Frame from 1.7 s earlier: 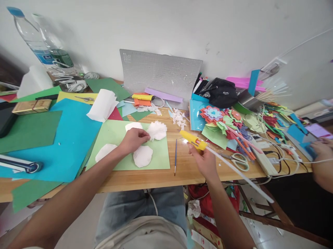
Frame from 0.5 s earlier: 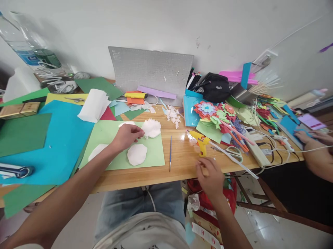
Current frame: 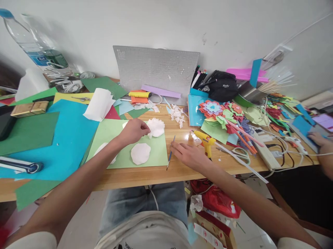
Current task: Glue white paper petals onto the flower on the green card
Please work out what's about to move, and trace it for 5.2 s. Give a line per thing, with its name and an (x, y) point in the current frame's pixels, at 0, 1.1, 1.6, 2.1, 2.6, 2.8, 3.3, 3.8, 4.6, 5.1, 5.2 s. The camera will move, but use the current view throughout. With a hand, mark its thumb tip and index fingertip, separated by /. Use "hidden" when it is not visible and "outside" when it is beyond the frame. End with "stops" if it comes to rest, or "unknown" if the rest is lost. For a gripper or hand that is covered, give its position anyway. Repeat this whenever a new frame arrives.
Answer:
thin blue paintbrush: (171, 153) (173, 141) (168, 141) (166, 142) (165, 142) (164, 141) (164, 137) (162, 136) (163, 137) stops
right hand: (179, 152)/(173, 149) (168, 142)/(166, 140) (164, 141)/(161, 140) (164, 141)/(159, 140) (163, 141)/(159, 140) (163, 140)/(159, 139) (161, 137)/(159, 137) (159, 136)/(159, 138) (160, 137)/(158, 137) stops

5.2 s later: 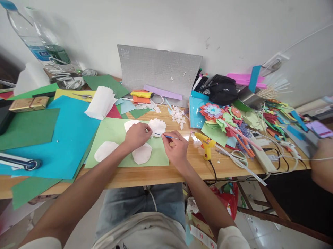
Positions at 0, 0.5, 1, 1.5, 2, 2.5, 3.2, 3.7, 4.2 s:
thin blue paintbrush: (168, 136) (174, 133) (173, 155) (172, 170) (186, 154) (183, 152) stops
light green card with white paper flower shapes: (129, 145) (129, 145) (130, 143) (135, 142) (135, 136) stops
small white paper petal: hidden hidden hidden hidden hidden hidden hidden (180, 114) (181, 129)
left hand: (151, 132)/(150, 134) (140, 117)/(140, 126) (147, 162)/(146, 153) (143, 172)/(144, 156) (145, 156)/(145, 142) (174, 120)/(175, 119) (179, 118)/(177, 119) (179, 115)/(178, 116) (180, 129)/(177, 130)
right hand: (165, 136)/(162, 136) (170, 133)/(167, 135) (177, 160)/(167, 151) (172, 178)/(164, 169) (186, 158)/(180, 149) (184, 155)/(178, 149) (185, 154)/(179, 149) (188, 154)/(182, 146) (185, 134)/(181, 134)

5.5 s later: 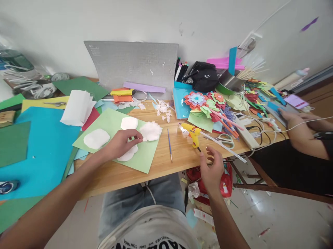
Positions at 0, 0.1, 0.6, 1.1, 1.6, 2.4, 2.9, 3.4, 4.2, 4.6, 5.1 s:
yellow hot glue gun: (194, 132) (194, 132) (193, 130) (193, 130) (177, 139) (162, 138) (162, 138) (163, 139) (203, 130) (195, 133) (196, 134)
small white paper petal: (145, 140) (148, 143) (143, 138) (144, 138) (145, 140) (145, 138) (145, 138) (145, 138) (144, 139) (140, 129) (145, 134)
left hand: (142, 139)/(142, 141) (143, 142)/(145, 143) (140, 139)/(143, 140) (140, 140)/(144, 139) (140, 142)/(145, 141) (141, 143)/(145, 142) (141, 143)/(145, 142) (141, 144)/(145, 143) (140, 142)/(143, 143) (139, 130)/(138, 133) (144, 132)/(144, 135)
right hand: (202, 154)/(207, 148) (199, 149)/(205, 142) (193, 135)/(196, 134) (190, 133)/(190, 132) (176, 144)/(174, 145) (161, 142)/(162, 140) (161, 142)/(162, 140) (162, 142)/(162, 140) (201, 133)/(198, 133) (192, 137)/(193, 135) (198, 149)/(202, 144)

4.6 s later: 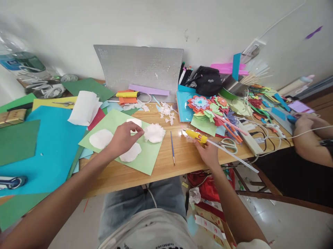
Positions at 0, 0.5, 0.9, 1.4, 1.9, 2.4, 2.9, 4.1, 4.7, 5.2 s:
thin blue paintbrush: (173, 148) (173, 148) (172, 148) (169, 150) (169, 150) (185, 149) (169, 143) (164, 138) stops
small white paper petal: (145, 131) (148, 136) (149, 138) (148, 137) (146, 136) (149, 138) stops
left hand: (144, 133)/(143, 135) (148, 135)/(148, 137) (148, 136)/(147, 139) (148, 137)/(147, 140) (144, 135)/(145, 138) (148, 137)/(148, 140) (148, 137)/(148, 140) (149, 137)/(149, 138) stops
right hand: (195, 141)/(196, 139) (202, 153)/(205, 149) (174, 155)/(169, 152) (174, 157)/(174, 156) (168, 155)/(167, 154) (183, 151)/(180, 150) (168, 146)/(167, 144) (164, 139)/(162, 140) stops

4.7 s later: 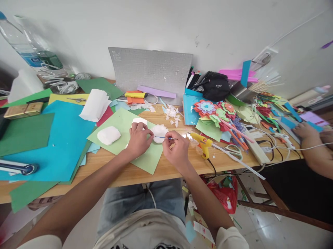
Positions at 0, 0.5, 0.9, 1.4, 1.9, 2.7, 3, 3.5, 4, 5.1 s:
thin blue paintbrush: (168, 138) (167, 138) (168, 139) (174, 141) (180, 151) (180, 153) (184, 152) (187, 136) (180, 145) (186, 144)
small white paper petal: hidden hidden hidden hidden hidden (174, 116) (175, 115) (172, 132) (171, 134) (154, 132)
left hand: (153, 135)/(153, 136) (153, 135)/(152, 136) (153, 135)/(153, 136) (153, 134)/(152, 136) (150, 126)/(151, 124) (170, 120)/(171, 119) (175, 117)/(173, 117) (174, 133)/(170, 133) (174, 138)/(172, 138) (154, 130)/(152, 132)
right hand: (167, 139)/(165, 140) (167, 141)/(165, 141) (168, 140)/(165, 141) (175, 142)/(173, 142) (182, 158)/(177, 152) (181, 158)/(177, 152) (185, 158)/(182, 151) (175, 134)/(175, 133) (175, 132)/(174, 134) (195, 140)/(184, 139)

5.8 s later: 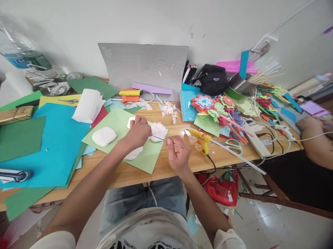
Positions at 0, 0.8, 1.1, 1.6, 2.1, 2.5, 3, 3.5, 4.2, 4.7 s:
thin blue paintbrush: (168, 142) (167, 142) (166, 142) (162, 138) (155, 136) (151, 136) (153, 136) (156, 136) (178, 145) (169, 149)
left hand: (151, 132)/(149, 135) (148, 133)/(147, 137) (148, 134)/(147, 138) (141, 129)/(140, 133) (151, 136)/(147, 137) (150, 137)/(147, 137) (150, 136)/(148, 137) (151, 137)/(148, 137) (152, 134)/(147, 135) (152, 134)/(147, 135)
right hand: (170, 142)/(165, 144) (168, 142)/(163, 144) (167, 142)/(162, 144) (161, 135)/(159, 140) (155, 132)/(155, 137) (151, 131)/(152, 137) (154, 132)/(155, 138) (156, 133)/(156, 138) (177, 147)/(172, 143) (176, 154)/(167, 147)

